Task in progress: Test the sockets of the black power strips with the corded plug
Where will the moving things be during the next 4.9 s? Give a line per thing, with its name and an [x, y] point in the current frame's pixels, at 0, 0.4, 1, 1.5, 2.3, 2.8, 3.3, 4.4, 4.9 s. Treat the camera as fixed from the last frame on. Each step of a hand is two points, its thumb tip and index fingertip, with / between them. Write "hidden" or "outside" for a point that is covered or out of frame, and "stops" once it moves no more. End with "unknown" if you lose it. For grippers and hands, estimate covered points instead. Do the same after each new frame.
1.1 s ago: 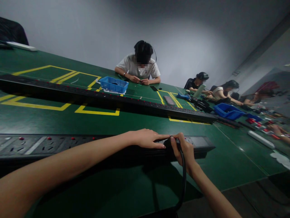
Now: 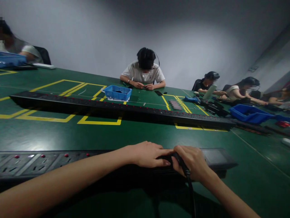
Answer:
left hand: [170, 165]/[175, 151] [171, 165]/[177, 150] [171, 162]/[176, 151] [171, 161]/[176, 151] [170, 154]/[177, 149] stops

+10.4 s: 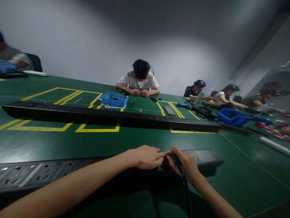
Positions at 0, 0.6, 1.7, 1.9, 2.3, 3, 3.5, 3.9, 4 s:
black corded plug: [171, 159] [173, 163] [160, 164] [160, 165] [158, 164] [157, 168] [158, 165] [159, 163] [159, 163]
left hand: [165, 160]/[171, 154] [162, 175]/[166, 154] [159, 188]/[156, 157] [158, 188]/[155, 157] [157, 186]/[157, 156] [157, 185]/[158, 154] [157, 184]/[158, 154] [156, 180]/[157, 152] [157, 180]/[157, 152]
right hand: [170, 157]/[171, 155] [172, 157]/[171, 156] [156, 156]/[160, 150] [157, 158]/[159, 149] [158, 162]/[158, 153] [159, 160]/[159, 157] [159, 160]/[159, 157] stops

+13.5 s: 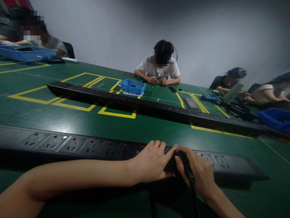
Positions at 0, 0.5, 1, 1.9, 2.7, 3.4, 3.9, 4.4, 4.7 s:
black corded plug: [179, 158] [179, 158] [206, 166] [197, 164] [201, 158] [190, 164] [188, 162] [189, 162] [188, 158]
left hand: [175, 174]/[177, 145] [175, 173]/[177, 145] [203, 183]/[198, 151] [187, 179]/[186, 150] [186, 178]/[186, 149] [186, 178]/[186, 149] [187, 178]/[186, 149] [190, 179]/[186, 148] [190, 174]/[185, 145]
right hand: [179, 158]/[178, 149] [178, 157]/[177, 148] [206, 165]/[201, 157] [192, 154]/[194, 156] [196, 154]/[199, 156] [189, 161]/[191, 162] [187, 161]/[187, 157] [188, 161]/[186, 154] [187, 157]/[185, 152]

